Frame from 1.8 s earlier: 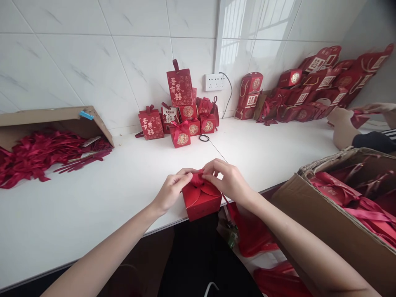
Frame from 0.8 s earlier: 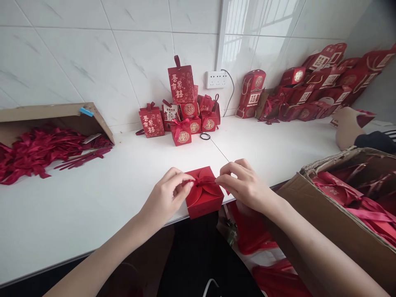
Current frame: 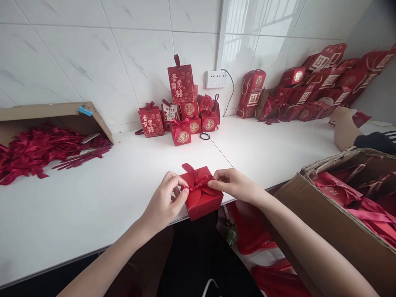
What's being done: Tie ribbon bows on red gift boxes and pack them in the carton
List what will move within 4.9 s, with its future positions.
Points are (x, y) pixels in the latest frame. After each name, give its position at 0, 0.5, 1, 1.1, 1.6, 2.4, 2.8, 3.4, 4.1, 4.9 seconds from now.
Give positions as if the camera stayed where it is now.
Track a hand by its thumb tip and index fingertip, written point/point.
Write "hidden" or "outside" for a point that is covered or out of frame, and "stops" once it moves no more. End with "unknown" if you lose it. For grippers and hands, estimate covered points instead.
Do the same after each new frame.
red gift box with ribbon: (202, 195) (202, 195) (201, 195) (202, 195) (201, 195) (202, 196) (202, 196) (200, 195) (202, 193) (183, 189)
left hand: (188, 188)/(186, 193) (190, 185)/(180, 196) (185, 185)/(178, 199) (186, 186)/(179, 200) (184, 186)/(178, 199) (200, 186)/(203, 184) (201, 187)/(205, 188) (186, 186)/(177, 200) (189, 204)/(179, 176) (173, 186)/(166, 172)
right hand: (206, 182)/(218, 189) (206, 181)/(216, 188) (211, 179)/(220, 187) (212, 180)/(221, 186) (215, 181)/(224, 187) (216, 165)/(219, 171) (194, 168)/(197, 165) (212, 179)/(223, 192) (223, 173)/(214, 172) (195, 199)/(206, 203)

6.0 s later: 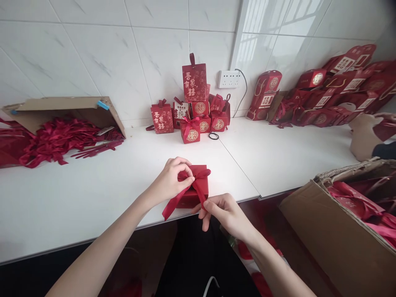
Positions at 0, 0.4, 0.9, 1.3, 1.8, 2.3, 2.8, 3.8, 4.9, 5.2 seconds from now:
red gift box with ribbon: (192, 187) (192, 187) (191, 186) (195, 186) (195, 187) (197, 187) (198, 186) (308, 209) outside outside
left hand: (193, 177)/(191, 181) (192, 174)/(190, 172) (181, 168)/(174, 180) (180, 172)/(175, 186) (182, 172)/(176, 186) (184, 171)/(176, 186) (183, 173)/(179, 184) (242, 166)/(239, 175) (336, 219)/(350, 209) (338, 219)/(354, 210)
right hand: (202, 200)/(200, 221) (210, 195)/(211, 222) (203, 166)/(214, 178) (210, 168)/(215, 182) (210, 193)/(219, 215) (217, 222)/(221, 240) (201, 200)/(205, 159) (340, 227)/(334, 191) unknown

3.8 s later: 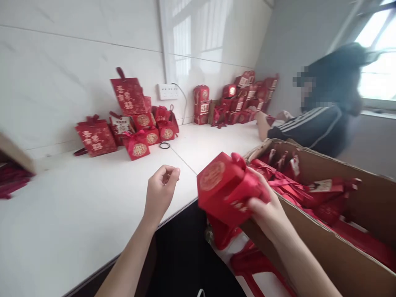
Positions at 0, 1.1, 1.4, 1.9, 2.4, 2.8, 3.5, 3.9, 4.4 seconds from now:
red gift box with ribbon: (229, 190) (390, 215) (325, 216) (327, 217) hidden hidden hidden hidden hidden
red gift box with ribbon: (137, 146) (137, 146) (137, 146) (137, 146) (137, 146) (137, 146) (126, 175) (121, 179) (122, 179)
left hand: (181, 172)/(182, 180) (256, 188)/(260, 178) (257, 188)/(261, 178) (256, 189)/(262, 179) (225, 184)/(231, 174) (136, 175)/(142, 173) (103, 169)/(105, 166) (102, 181)/(106, 167) (114, 184)/(120, 180)
right hand: (243, 196)/(240, 171) (392, 216)/outside (320, 218)/(328, 200) (336, 207)/(308, 213) (320, 191)/(345, 200) (192, 161)/(194, 158) (117, 177)/(133, 150) (130, 162)/(147, 177) (127, 174)/(141, 181)

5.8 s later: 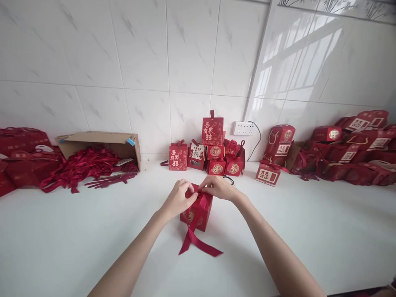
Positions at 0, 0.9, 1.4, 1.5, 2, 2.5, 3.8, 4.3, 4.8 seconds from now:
red gift box with ribbon: (196, 210) (200, 216) (202, 218) stops
left hand: (196, 194)/(194, 196) (195, 194)/(196, 198) (199, 198)/(201, 200) (199, 199)/(202, 202) (203, 206)/(200, 204) (206, 212)/(204, 208) (160, 166)/(163, 179) (140, 169)/(144, 169) (186, 149)/(184, 153)
right hand: (203, 190)/(198, 193) (202, 198)/(202, 200) (216, 201)/(214, 202) (218, 199)/(218, 200) (213, 194)/(222, 196) (243, 175)/(240, 179) (267, 165)/(266, 161) (239, 167)/(238, 170) (217, 151)/(217, 156)

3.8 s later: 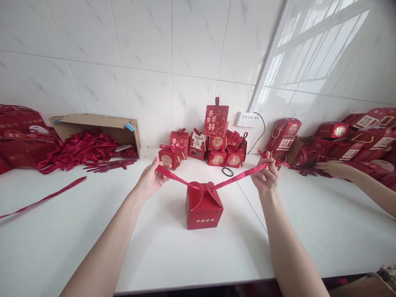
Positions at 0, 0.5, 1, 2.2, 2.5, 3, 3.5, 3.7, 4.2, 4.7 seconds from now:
red gift box with ribbon: (204, 207) (204, 207) (204, 207) (210, 200) (210, 201) (210, 201) (210, 202) (210, 202) (208, 202) (207, 203)
left hand: (160, 153)/(162, 167) (139, 155)/(143, 155) (189, 136)/(187, 140) (214, 128)/(219, 127) (207, 127)/(214, 139) (214, 129)/(215, 135) (223, 138)/(228, 156) (217, 131)/(224, 143) (215, 130)/(222, 137) (219, 137)/(225, 143)
right hand: (270, 157)/(270, 154) (241, 158)/(240, 161) (222, 140)/(221, 145) (212, 142)/(212, 145) (211, 142)/(215, 144) (214, 143)/(218, 131) (214, 145)/(223, 140) (223, 138)/(227, 143) (217, 154)/(214, 157) (215, 150)/(217, 146)

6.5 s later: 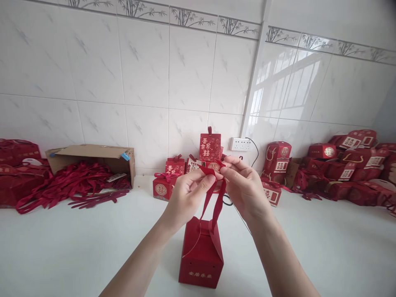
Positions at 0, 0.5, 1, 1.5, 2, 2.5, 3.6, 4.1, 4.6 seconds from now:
red gift box with ribbon: (201, 254) (200, 257) (201, 257) (202, 268) (204, 261) (204, 275) outside outside outside
left hand: (215, 174)/(222, 176) (216, 174)/(221, 180) (214, 176)/(220, 186) (192, 173)/(196, 174) (164, 208)/(162, 212) (199, 241)/(190, 251) outside outside (190, 293)/(187, 294)
right hand: (221, 167)/(224, 160) (222, 165)/(224, 160) (222, 165)/(221, 174) (243, 174)/(243, 181) outside (233, 253)/(231, 263) (246, 287)/outside (251, 289)/outside (223, 270)/(217, 281)

